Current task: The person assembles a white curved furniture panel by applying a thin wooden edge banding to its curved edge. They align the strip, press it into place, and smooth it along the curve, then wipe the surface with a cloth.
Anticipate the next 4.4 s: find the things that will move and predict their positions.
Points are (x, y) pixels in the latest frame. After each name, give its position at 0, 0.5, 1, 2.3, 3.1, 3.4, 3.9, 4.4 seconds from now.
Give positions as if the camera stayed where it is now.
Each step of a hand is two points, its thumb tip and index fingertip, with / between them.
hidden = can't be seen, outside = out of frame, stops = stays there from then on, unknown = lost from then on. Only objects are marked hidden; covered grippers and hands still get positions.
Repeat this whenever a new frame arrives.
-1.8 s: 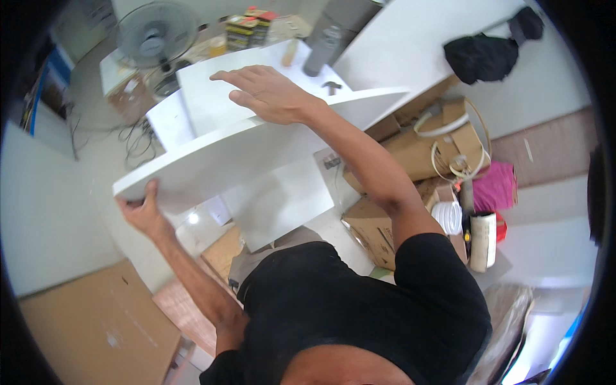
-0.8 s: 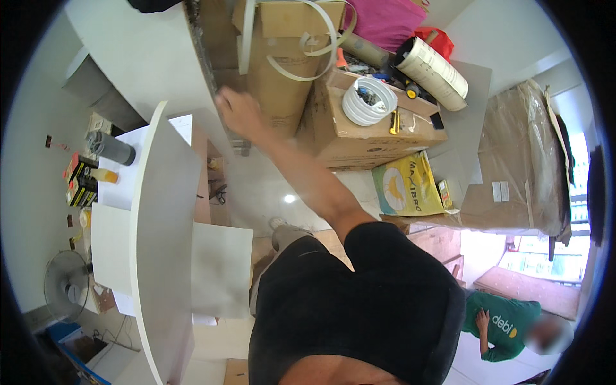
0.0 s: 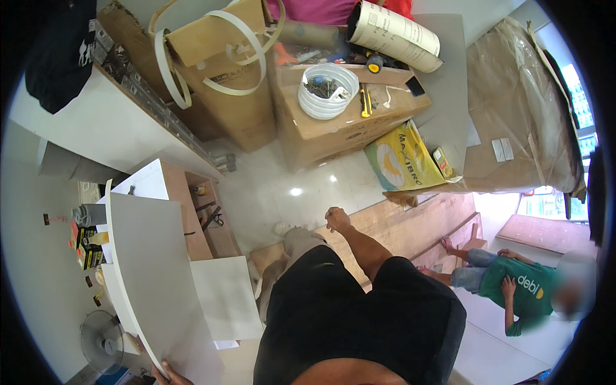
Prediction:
white laminated plywood panel: (159, 284) (156, 289) (162, 310) (138, 358) (161, 384) outside (175, 383) (156, 331)
left hand: (163, 360)/(157, 365) (166, 357)/(154, 358) (191, 358)/(173, 361) outside (168, 367)/(166, 353) (197, 335)/(194, 331) (176, 383)/outside (168, 382)/(159, 383)
right hand: (326, 214)/(325, 219) (317, 213)/(314, 208) (285, 196)/(290, 202) (152, 301)/(149, 294) unknown

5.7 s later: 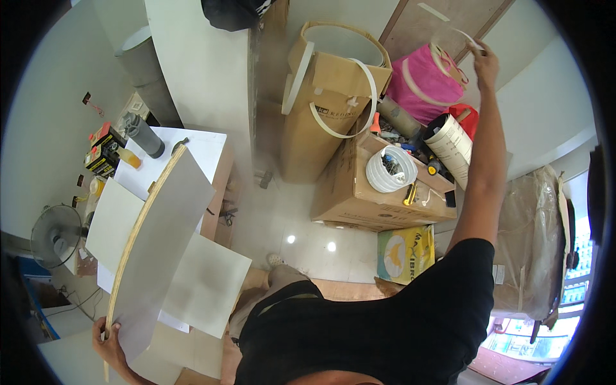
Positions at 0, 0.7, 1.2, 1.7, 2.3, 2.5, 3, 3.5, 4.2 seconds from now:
white laminated plywood panel: (156, 245) (156, 268) (150, 278) stops
white edge banding strip: (438, 67) (145, 318) (132, 352) (136, 357) (123, 348) (116, 341) (104, 345) (94, 335) (87, 343)
left hand: (116, 327)/(107, 323) (96, 334)/(90, 317) (108, 339)/(103, 328) (99, 331)/(101, 322) (97, 336)/(93, 319) (90, 343)/(82, 318) (84, 343)/(72, 314) (84, 338)/(65, 312) (76, 328)/(67, 306)
right hand: (467, 41)/(473, 40) (94, 251)/(91, 233) (98, 325)/(84, 305) (161, 335)/(156, 329) (145, 332)/(112, 287) (134, 309)/(125, 291) (141, 357)/(125, 350) (108, 348)/(94, 345) (194, 372)/(178, 374)

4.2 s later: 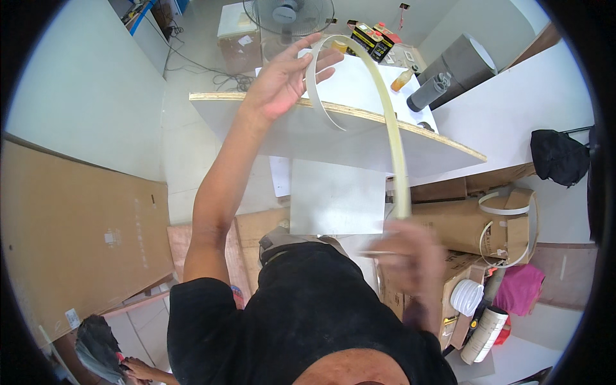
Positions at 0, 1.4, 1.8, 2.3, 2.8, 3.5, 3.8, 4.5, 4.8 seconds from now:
white laminated plywood panel: (332, 135) (332, 135) (332, 135) (328, 134) (329, 138) (329, 138) (312, 127) (313, 130) (313, 133)
white edge banding strip: (380, 91) (364, 166) (343, 172) (349, 164) (357, 162) (340, 166) (326, 170) (265, 164) (271, 169)
left hand: (305, 52)/(318, 39) (351, 117)/(356, 93) (217, 121)/(223, 97) (199, 98)/(189, 92) (352, 103)/(348, 110) (212, 115)/(219, 123) (219, 104)/(198, 85) (211, 101)/(209, 87) (212, 102)/(210, 89)
right hand: (392, 254)/(389, 239) (368, 122)/(366, 102) (368, 119)/(368, 100) (368, 125)/(369, 102) (365, 133)/(365, 106) (373, 126)/(373, 101) (346, 115)/(346, 95) (218, 103)/(218, 88) (223, 106)/(222, 89)

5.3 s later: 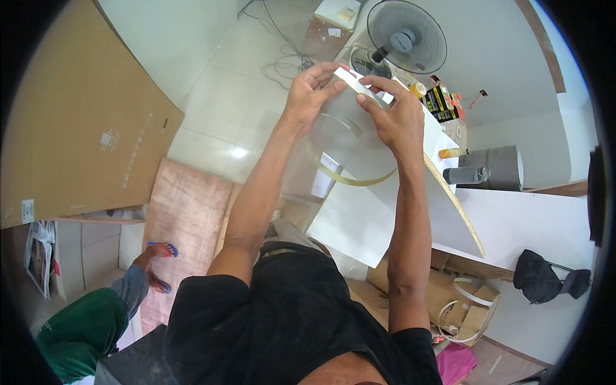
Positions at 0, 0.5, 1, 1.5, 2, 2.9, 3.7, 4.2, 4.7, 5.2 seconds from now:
white edge banding strip: (351, 179) (349, 186) (359, 184) (422, 153) (418, 159) (409, 158) (412, 164) (420, 168) (429, 176) (431, 179)
left hand: (345, 84)/(345, 69) (343, 82)/(342, 68) (345, 76)/(335, 60) (323, 71)/(313, 59) (329, 73)/(327, 62) (347, 96)/(358, 95) (380, 141)/(399, 143) (395, 148)/(401, 144) (418, 170)/(423, 164) (418, 169)/(423, 165)
right hand: (359, 100)/(365, 83) (357, 99)/(363, 85) (365, 106)/(379, 83) (487, 222)/(489, 218) (474, 232)/(471, 233) (473, 230)/(469, 231) (473, 229)/(468, 230) (472, 226)/(467, 226) (471, 222)/(467, 220) (469, 222)/(468, 219)

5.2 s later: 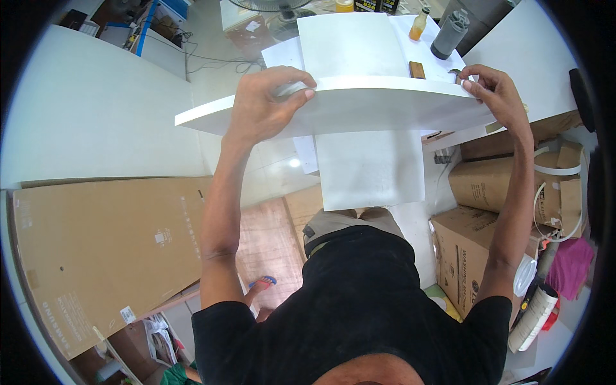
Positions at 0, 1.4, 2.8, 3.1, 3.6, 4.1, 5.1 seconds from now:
white laminated plywood panel: (346, 108) (375, 108) (394, 106) (400, 107) (404, 107) (410, 107) (425, 107)
white edge banding strip: (351, 83) (380, 82) (397, 83) (413, 85) (414, 85) (418, 86) (434, 81)
left hand: (309, 94)/(311, 85) (354, 89)/(356, 83) (361, 92)/(364, 74) (411, 96)/(410, 80) (410, 93)/(407, 85) (407, 93)/(412, 87) (443, 97)/(446, 86)
right hand: (463, 84)/(464, 82) (459, 81)/(462, 82) (454, 81)/(458, 81) (456, 82)/(460, 83) (454, 82)/(459, 86) (518, 101)/(521, 95) (505, 99)/(504, 94)

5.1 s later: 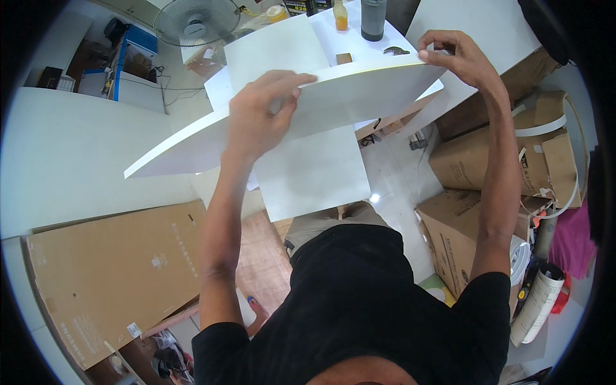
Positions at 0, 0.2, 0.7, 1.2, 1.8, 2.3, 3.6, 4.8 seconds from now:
white laminated plywood panel: (298, 111) (302, 109) (314, 109) (317, 107) (332, 108) (340, 106) (328, 102) (325, 108)
white edge banding strip: (303, 79) (307, 80) (317, 78) (322, 79) (340, 77) (345, 75) (334, 66) (335, 65)
left hand: (307, 94)/(309, 80) (322, 87)/(324, 76) (353, 84)/(355, 69) (373, 77)/(373, 69) (369, 77)/(370, 68) (369, 77)/(370, 70) (436, 63)/(439, 52) (365, 79)/(351, 59)
right hand: (419, 60)/(423, 54) (418, 60)/(422, 55) (418, 61)/(422, 56) (420, 64)/(421, 55) (446, 72)/(439, 60) (444, 73)/(437, 62) (422, 68)/(416, 58) (426, 72)/(435, 55)

